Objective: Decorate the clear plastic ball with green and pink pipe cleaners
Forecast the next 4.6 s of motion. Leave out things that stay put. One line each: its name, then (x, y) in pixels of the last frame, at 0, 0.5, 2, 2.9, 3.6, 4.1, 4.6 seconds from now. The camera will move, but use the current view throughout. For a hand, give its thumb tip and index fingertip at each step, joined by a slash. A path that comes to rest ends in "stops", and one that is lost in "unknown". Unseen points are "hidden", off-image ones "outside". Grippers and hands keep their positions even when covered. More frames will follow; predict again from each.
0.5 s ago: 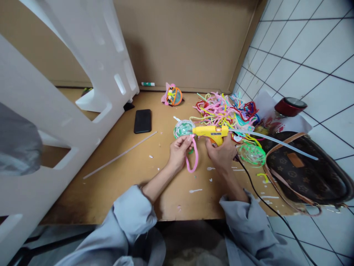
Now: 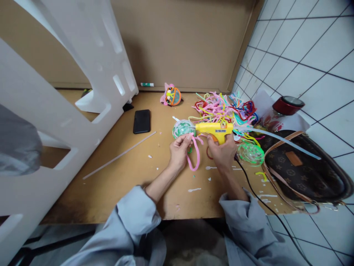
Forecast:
yellow hot glue gun: (217, 130) (230, 131) (208, 134) (209, 135) (211, 134) (208, 135) (214, 129)
pink pipe cleaner loop: (196, 155) (208, 163) (188, 157) stops
left hand: (192, 136)/(192, 138) (211, 143)/(209, 148) (184, 135)/(182, 141) stops
right hand: (209, 136)/(218, 133) (220, 135)/(228, 136) (210, 141)/(216, 140) (212, 142)/(217, 140) (212, 141)/(217, 141) (212, 142)/(216, 142) (213, 137)/(223, 134)

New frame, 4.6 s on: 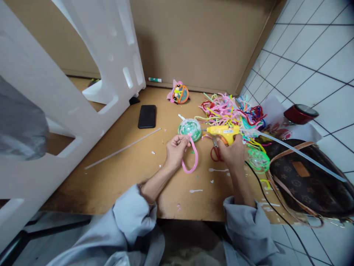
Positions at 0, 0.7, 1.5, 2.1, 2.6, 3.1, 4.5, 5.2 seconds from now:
yellow hot glue gun: (225, 132) (224, 140) (228, 140) stops
pink pipe cleaner loop: (194, 157) (194, 158) (195, 158) (196, 162) (201, 164) (201, 163) (198, 164) (197, 163)
left hand: (191, 135)/(188, 142) (192, 136)/(189, 142) (193, 137)/(190, 143) (198, 141)/(194, 146) (200, 143)/(198, 150) (199, 142)/(196, 149) (201, 145)/(197, 149) (202, 145)/(197, 150)
right hand: (220, 139)/(229, 137) (228, 144)/(229, 141) (220, 154)/(215, 154) (194, 146)/(197, 146) (198, 146)/(201, 148) (200, 145)/(201, 150) stops

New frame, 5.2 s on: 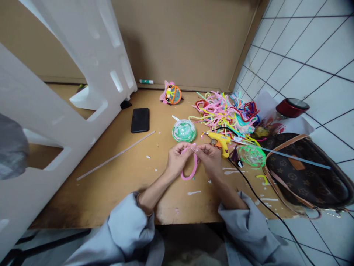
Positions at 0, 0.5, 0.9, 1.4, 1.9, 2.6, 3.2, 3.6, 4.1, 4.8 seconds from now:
right hand: (193, 148)/(196, 152) (196, 146)/(196, 150) (197, 148)/(197, 147) (197, 148)/(198, 150) (199, 146)/(198, 143) (199, 146)/(197, 150) (199, 147)/(197, 149) (199, 146)/(201, 148) (201, 143)/(201, 149) (197, 150)/(199, 151)

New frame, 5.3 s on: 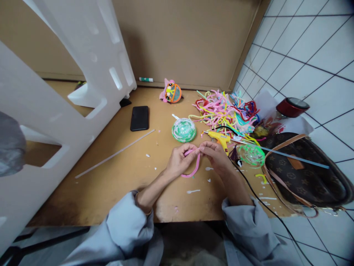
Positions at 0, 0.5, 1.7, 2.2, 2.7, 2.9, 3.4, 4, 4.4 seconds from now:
pink pipe cleaner loop: (194, 164) (195, 164) (195, 164) (202, 147) (200, 140) stops
left hand: (202, 151)/(197, 155) (202, 152)/(198, 155) (202, 152)/(197, 155) (200, 151)/(194, 154) (186, 137)/(183, 142) (185, 136)/(181, 140) (183, 137)/(180, 140) (185, 137)/(183, 142) (185, 137)/(183, 142)
right hand: (198, 148)/(200, 151) (198, 148)/(201, 152) (198, 148)/(201, 152) (216, 134)/(217, 142) stops

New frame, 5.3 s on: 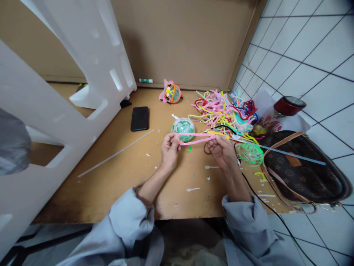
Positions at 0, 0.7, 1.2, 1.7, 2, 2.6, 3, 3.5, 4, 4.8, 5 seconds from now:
pink pipe cleaner loop: (196, 138) (194, 138) (193, 136) (191, 136) (191, 133) (189, 134) (189, 134) (189, 140) (191, 135) (187, 135) (187, 135)
left hand: (180, 135)/(179, 139) (180, 134)/(178, 139) (179, 133)/(177, 137) (176, 131)/(175, 135) (175, 131)/(174, 135) (174, 131)/(173, 135) (174, 131)/(174, 136) (173, 131)/(178, 136) (176, 132)/(175, 137) (171, 128)/(170, 133) (172, 129)/(170, 133)
right hand: (214, 134)/(217, 139) (212, 135)/(216, 140) (211, 133)/(215, 138) (208, 135)/(212, 140) (207, 127)/(212, 132) (206, 132)/(208, 135) (205, 132)/(209, 135) (206, 131)/(209, 136) (206, 131)/(210, 136) (204, 132)/(207, 136) (203, 131)/(206, 136)

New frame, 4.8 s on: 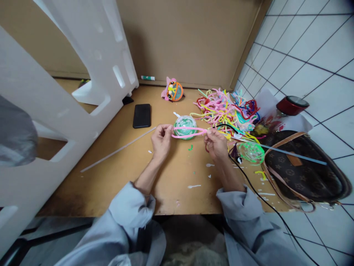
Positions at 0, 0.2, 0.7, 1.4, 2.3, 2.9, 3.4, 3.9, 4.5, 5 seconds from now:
pink pipe cleaner loop: (189, 132) (190, 132) (190, 132) (191, 137) (190, 147) (213, 148) (211, 149) (208, 150) (204, 147) (204, 147)
clear plastic ball with green and white pipe cleaners: (185, 127) (185, 127) (185, 127) (185, 127) (186, 127) (190, 134) (189, 135) (189, 133) (189, 129) (186, 127)
left hand: (173, 125)/(172, 130) (174, 126)/(172, 130) (175, 127)/(174, 129) (193, 142)/(196, 140) (191, 132)/(180, 114) (191, 147)/(191, 134) (195, 147)/(188, 127) (193, 141)/(181, 124) (193, 137)/(180, 121) (192, 136)/(178, 120)
right hand: (206, 130)/(209, 134) (205, 129)/(208, 134) (206, 130)/(207, 133) (196, 136)/(194, 139) (206, 130)/(207, 137) (229, 129)/(231, 136) (224, 128)/(228, 134) (221, 129)/(221, 134) (218, 129)/(219, 135) (217, 128)/(219, 135)

